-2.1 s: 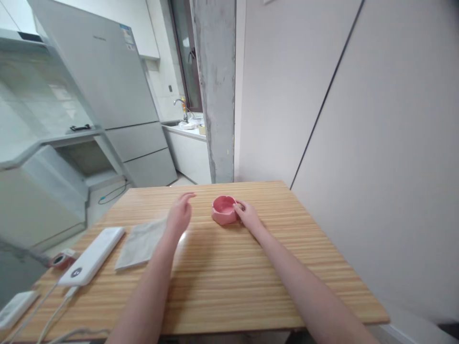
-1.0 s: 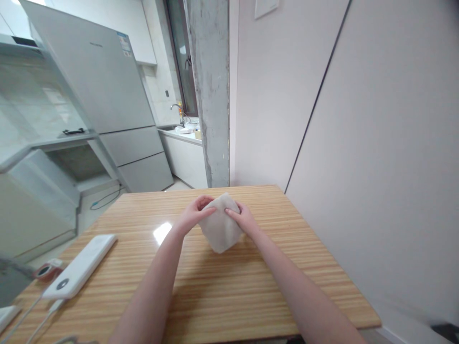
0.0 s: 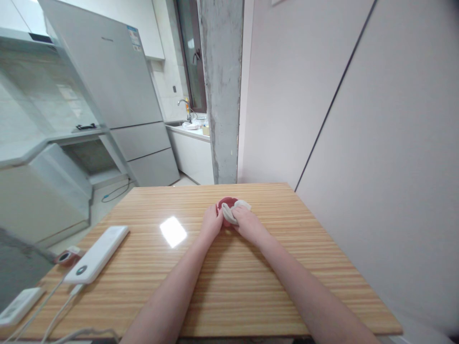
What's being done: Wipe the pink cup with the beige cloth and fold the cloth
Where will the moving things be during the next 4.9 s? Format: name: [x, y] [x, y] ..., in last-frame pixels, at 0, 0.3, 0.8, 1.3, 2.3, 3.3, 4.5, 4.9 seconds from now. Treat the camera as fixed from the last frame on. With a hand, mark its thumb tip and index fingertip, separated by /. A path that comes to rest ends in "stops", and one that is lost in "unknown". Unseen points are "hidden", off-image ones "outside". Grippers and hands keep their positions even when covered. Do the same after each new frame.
left hand: [222, 208]/[224, 208] [228, 205]/[218, 195] [226, 210]/[218, 191] [226, 206]/[220, 193] [229, 207]/[217, 191] [226, 205]/[211, 191] [227, 206]/[214, 191] [229, 207]/[215, 191]

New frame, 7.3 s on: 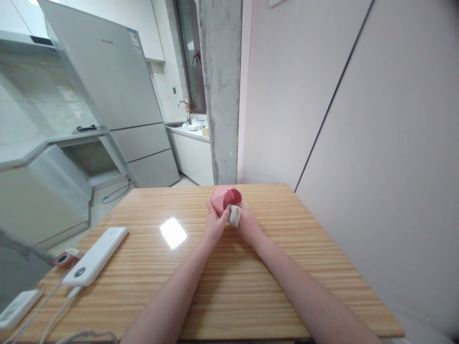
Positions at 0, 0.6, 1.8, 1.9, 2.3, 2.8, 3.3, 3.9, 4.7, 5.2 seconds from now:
beige cloth: [235, 215] [231, 220] [235, 218] [232, 217] [235, 216] [235, 216] [236, 216] [235, 217] [231, 220] [250, 201]
right hand: [232, 214]/[226, 213] [228, 221]/[225, 220] [230, 216]/[225, 214] [229, 218]/[224, 215] [230, 216]/[227, 217] [232, 215]/[228, 215] [232, 215]/[228, 215] [230, 217]/[225, 215] [228, 219]/[225, 218] [246, 207]/[243, 195]

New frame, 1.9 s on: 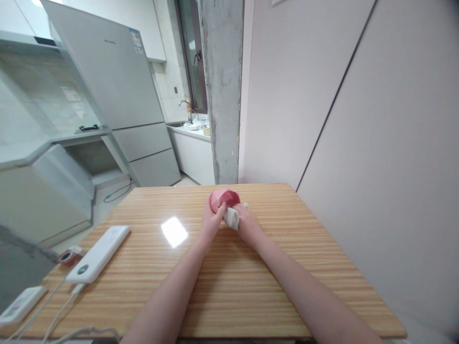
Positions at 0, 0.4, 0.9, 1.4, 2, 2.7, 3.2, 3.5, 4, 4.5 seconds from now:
beige cloth: [232, 217] [235, 216] [236, 216] [237, 216] [236, 216] [232, 220] [251, 201] [240, 206] [242, 209] [237, 210]
right hand: [229, 217]/[225, 215] [231, 216]/[228, 217] [233, 215]/[228, 214] [233, 215]/[229, 214] [231, 216]/[226, 215] [229, 218]/[225, 217] [247, 207]/[244, 195] [241, 212]/[234, 207] [236, 214]/[237, 208] [233, 218]/[231, 211]

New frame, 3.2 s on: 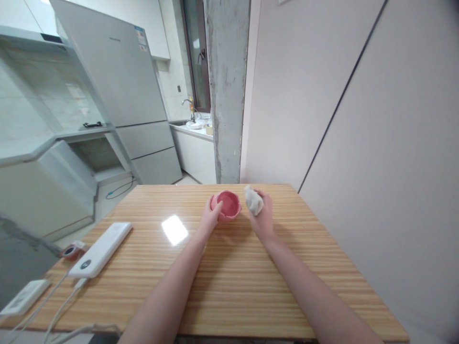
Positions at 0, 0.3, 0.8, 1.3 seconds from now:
beige cloth: [253, 201] [242, 205] [244, 209] [239, 210]
right hand: [249, 207]/[246, 194] [243, 211]/[235, 207] [238, 214]/[239, 207] [235, 217]/[233, 211]

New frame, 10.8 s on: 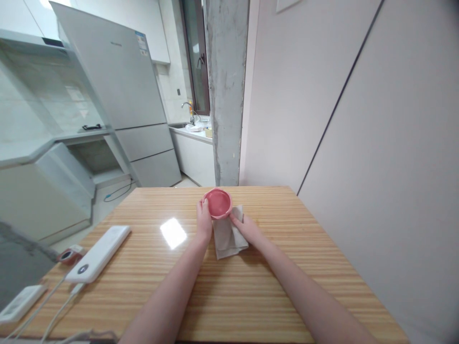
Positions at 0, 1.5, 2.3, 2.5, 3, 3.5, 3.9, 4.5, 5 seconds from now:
pink faceted cup: [217, 204] [286, 201] stops
beige cloth: [229, 235] [234, 233] [233, 219] [235, 220] [230, 215] [227, 217] [225, 216] [223, 216] [221, 217]
left hand: [206, 198]/[209, 199] [221, 217]/[220, 217] [237, 219]/[238, 211] [235, 215]/[239, 213] [204, 204]/[202, 202] [200, 211]/[201, 214] [195, 205]/[198, 210] [197, 210]/[192, 204] [191, 207]/[188, 198]
right hand: [231, 215]/[232, 213] [252, 207]/[255, 204] [239, 209]/[236, 211] [236, 214]/[238, 211] [255, 208]/[255, 201] [254, 215]/[253, 210] [253, 208]/[251, 206] [245, 215]/[243, 206] [246, 219]/[245, 210]

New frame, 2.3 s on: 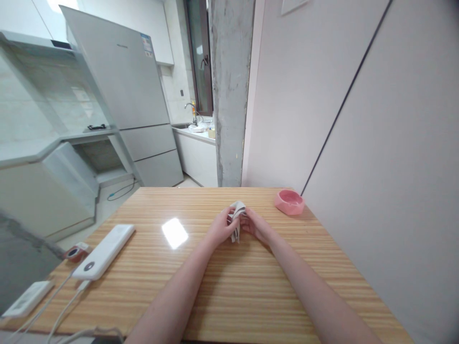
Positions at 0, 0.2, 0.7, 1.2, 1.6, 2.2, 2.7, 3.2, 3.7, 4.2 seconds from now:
beige cloth: [236, 220] [238, 221] [233, 216] [230, 218] [228, 217] [226, 217] [224, 217] [233, 215] [239, 225] [307, 246]
left hand: [240, 220]/[241, 212] [238, 216]/[242, 214] [207, 204]/[205, 202] [203, 211]/[204, 214] [198, 205]/[201, 210] [200, 210]/[195, 204] [194, 207]/[191, 198] [244, 222]/[246, 209] [230, 208]/[233, 216] [237, 215]/[235, 224]
right hand: [242, 210]/[239, 212] [240, 215]/[241, 212] [258, 209]/[258, 202] [257, 216]/[256, 211] [256, 209]/[254, 207] [248, 216]/[246, 207] [249, 220]/[248, 211] [246, 221]/[245, 211] [236, 224]/[239, 226] [298, 240]/[309, 244]

